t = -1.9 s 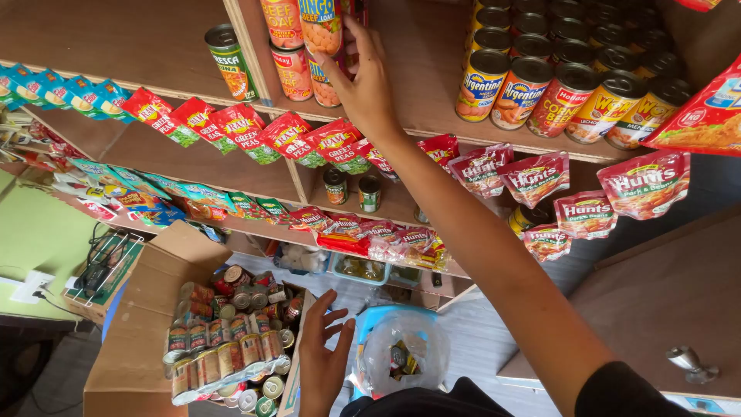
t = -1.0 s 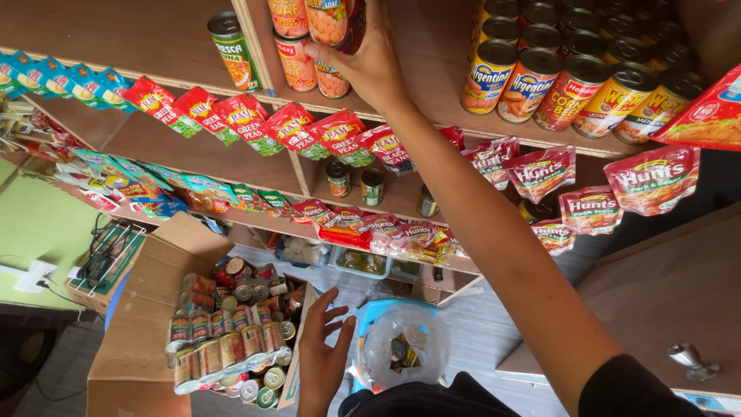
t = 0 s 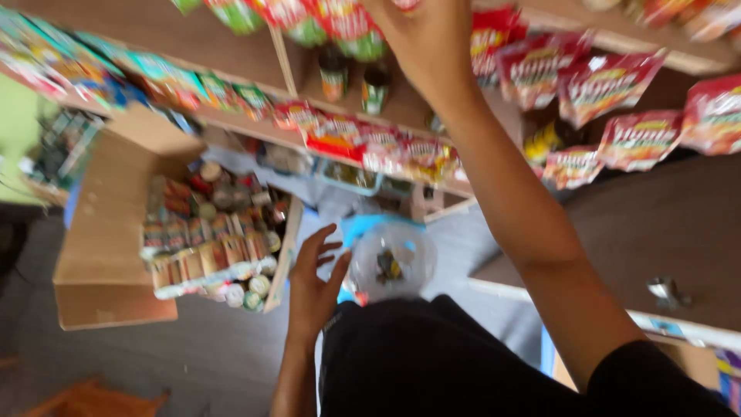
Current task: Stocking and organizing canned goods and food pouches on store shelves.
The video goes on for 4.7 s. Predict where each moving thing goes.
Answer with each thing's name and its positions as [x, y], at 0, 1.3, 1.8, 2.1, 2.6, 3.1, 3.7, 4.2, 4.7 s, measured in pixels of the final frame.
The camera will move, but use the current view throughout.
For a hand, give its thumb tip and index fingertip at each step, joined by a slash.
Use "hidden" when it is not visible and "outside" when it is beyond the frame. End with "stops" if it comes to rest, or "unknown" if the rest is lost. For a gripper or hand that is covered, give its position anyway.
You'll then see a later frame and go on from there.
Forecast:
translucent white plastic bag: [390, 264] [381, 251] [382, 243] [384, 248] [384, 266] [379, 265] [381, 266] [386, 280] [370, 264]
slim red-orange can: hidden hidden hidden hidden hidden hidden [392, 265] [477, 164] [486, 103]
left hand: [347, 253]/[334, 225] [349, 253]/[358, 225] [356, 252]/[373, 234] [363, 247]/[372, 233] [382, 275]/[383, 273] [390, 280]/[388, 271] [394, 282]/[383, 258] [403, 268]/[395, 249] [389, 305]/[396, 272]

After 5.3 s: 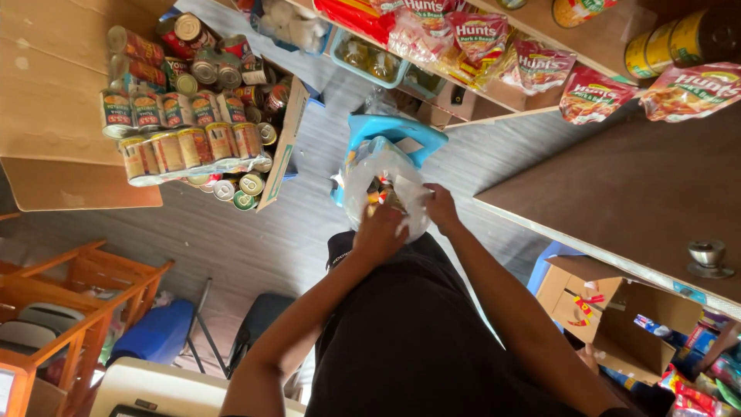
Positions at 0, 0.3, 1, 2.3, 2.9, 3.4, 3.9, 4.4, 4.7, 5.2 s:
translucent white plastic bag: [386, 189] [393, 193] [392, 189] [411, 173] [406, 174] [394, 195] [391, 179] [397, 185] [412, 200] [423, 222]
pair of short yellow cans: hidden hidden hidden hidden hidden hidden hidden hidden [401, 204] [504, 230]
left hand: [403, 229]/[406, 215] [368, 199]/[351, 174] [367, 194]/[362, 168] [369, 175]/[376, 137] [409, 179]/[412, 165] [421, 153]/[416, 142] [430, 151]/[423, 139] [422, 174]/[414, 164] [414, 217]/[401, 187] [493, 253]/[515, 198]
right hand: [425, 200]/[426, 182] [435, 187]/[429, 183] [427, 187]/[425, 195] [451, 172]/[449, 165] [448, 170]/[448, 162] [437, 197]/[445, 174] [434, 199]/[439, 180] [438, 210]/[442, 191] [441, 236]/[449, 212] [482, 262]/[515, 198]

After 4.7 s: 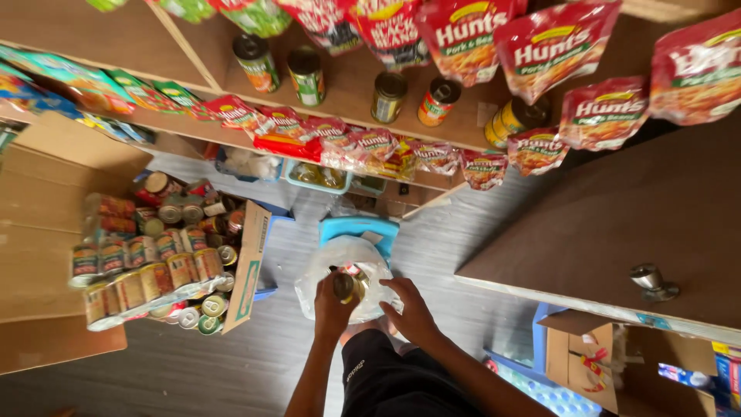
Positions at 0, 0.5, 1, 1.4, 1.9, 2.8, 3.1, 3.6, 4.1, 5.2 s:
translucent white plastic bag: [345, 278] [373, 299] stops
slim red-orange can: [438, 102] [438, 102] [438, 102] [446, 110] [429, 101] [453, 98] stops
slim olive-gold can: [388, 97] [388, 97] [383, 89] [379, 81] [373, 70] [405, 91] stops
pair of short yellow cans: [344, 286] [382, 267] [451, 197] [453, 154] [460, 137] [468, 131] hidden hidden hidden [442, 126]
pair of short yellow cans: [513, 120] [513, 120] [513, 120] [513, 120] [513, 120] [513, 120] [513, 120] [521, 123] [518, 121] [541, 135]
left hand: [359, 295]/[339, 270] [398, 302]/[399, 247] [458, 148]/[469, 100] [448, 127]/[459, 86] [442, 124]/[445, 70] [502, 147]/[511, 90] [536, 153]/[551, 91] [541, 158]/[569, 88] [526, 148]/[540, 92] [508, 146]/[490, 98]
right hand: [381, 306]/[381, 280] [394, 315]/[405, 248] [455, 215]/[491, 187] [450, 161]/[500, 143] [455, 137]/[507, 127] [484, 191]/[517, 170] [487, 198]/[514, 175] [488, 214]/[503, 191] [533, 184]/[550, 154] [505, 211]/[524, 183]

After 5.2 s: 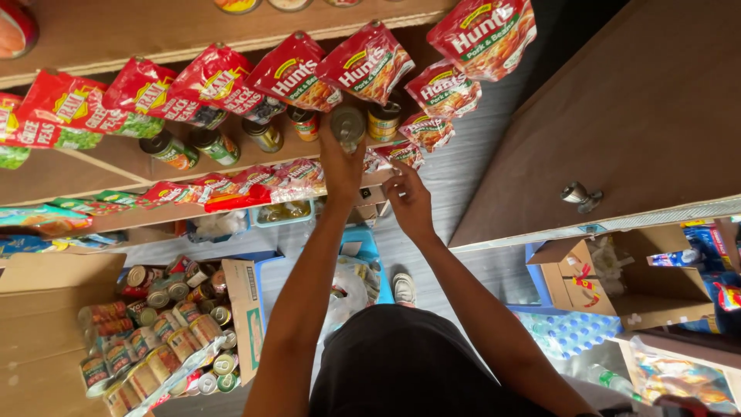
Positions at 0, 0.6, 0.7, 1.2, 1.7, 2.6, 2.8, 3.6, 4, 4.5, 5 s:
translucent white plastic bag: [346, 295] [346, 295] [346, 295] [346, 295] [346, 295] [346, 295] [346, 295] [291, 304] [290, 294] [289, 281] [303, 281]
pair of short yellow cans: [347, 126] [371, 104] [373, 104] [378, 104] [380, 98] [403, 84] [397, 99] stops
pair of short yellow cans: [383, 120] hidden hidden hidden [379, 120] [397, 105] [387, 116] stops
left hand: [364, 138]/[329, 110] [397, 111]/[358, 78] [399, 111]/[363, 78] [406, 109]/[376, 80] [389, 134]/[360, 97] [404, 124]/[385, 86] [388, 139]/[371, 106] [289, 320]/[260, 334] [254, 324]/[261, 318] [263, 290]/[249, 284] [314, 270]/[311, 262]
right hand: [390, 187]/[393, 160] [391, 198]/[392, 170] [392, 198]/[394, 171] [386, 195]/[385, 171] [390, 196]/[390, 172] [390, 202]/[389, 180] [391, 209]/[390, 190] [318, 304]/[319, 280] [312, 271]/[314, 268] [322, 267]/[323, 265] [319, 277]/[321, 271]

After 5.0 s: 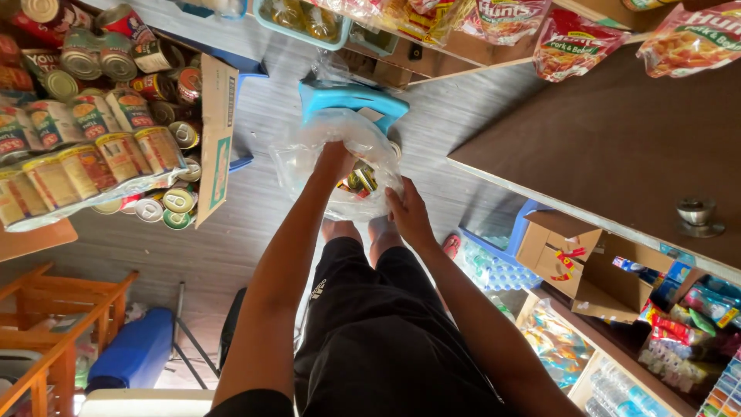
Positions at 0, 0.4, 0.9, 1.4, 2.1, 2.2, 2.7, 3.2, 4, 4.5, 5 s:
translucent white plastic bag: [338, 166] [328, 177] [325, 183] [352, 180] [373, 210] stops
short red can with gold lid: hidden hidden hidden hidden [453, 226] [479, 208] [685, 50] [662, 28] [706, 10] [737, 17] [737, 17]
short red can with gold lid: hidden hidden hidden hidden [379, 244] [382, 249] [429, 270] [423, 281] [433, 280] outside outside
left hand: [351, 152]/[349, 139] [360, 178]/[351, 165] [366, 170]/[353, 169] [362, 177]/[354, 179] [375, 246]/[390, 234] [378, 250]/[395, 232] [425, 276]/[437, 230] [419, 282]/[429, 244] [465, 308]/[442, 244] outside [731, 45]/outside
right hand: [386, 191]/[387, 180] [381, 188]/[387, 169] [364, 203]/[360, 191] [376, 198]/[367, 183] [444, 246]/[448, 202] [515, 210]/[476, 186] outside/[700, 34] [703, 36]/[698, 23] [674, 47]/[735, 6] [639, 158]/[691, 117] [615, 200]/[645, 166]

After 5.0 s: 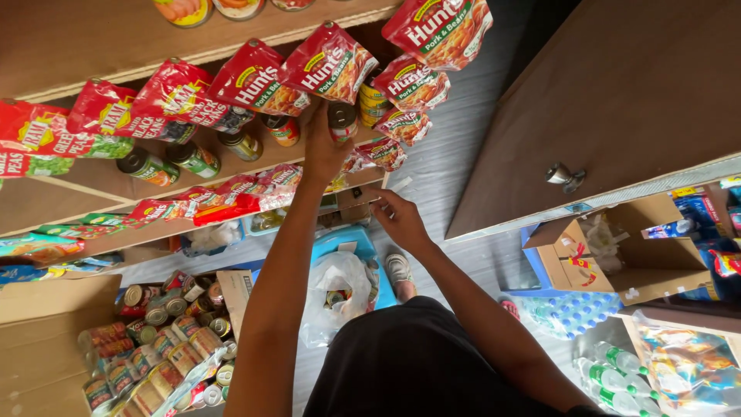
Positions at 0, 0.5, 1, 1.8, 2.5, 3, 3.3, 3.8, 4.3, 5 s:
left hand: [355, 135]/[326, 98] [357, 134]/[330, 98] [362, 141]/[339, 92] [365, 131]/[326, 94] [362, 136]/[332, 97] [358, 138]/[331, 99] [353, 138]/[328, 96] [349, 137]/[324, 97] [349, 135]/[328, 98] [298, 307]/[263, 309]
right hand: [372, 210]/[369, 189] [370, 206]/[365, 189] [370, 206]/[365, 189] [355, 175]/[360, 146] [350, 169]/[366, 131] [350, 170]/[367, 126] [350, 170]/[365, 127] [349, 176]/[363, 135] [351, 180]/[363, 143] [337, 287]/[336, 272]

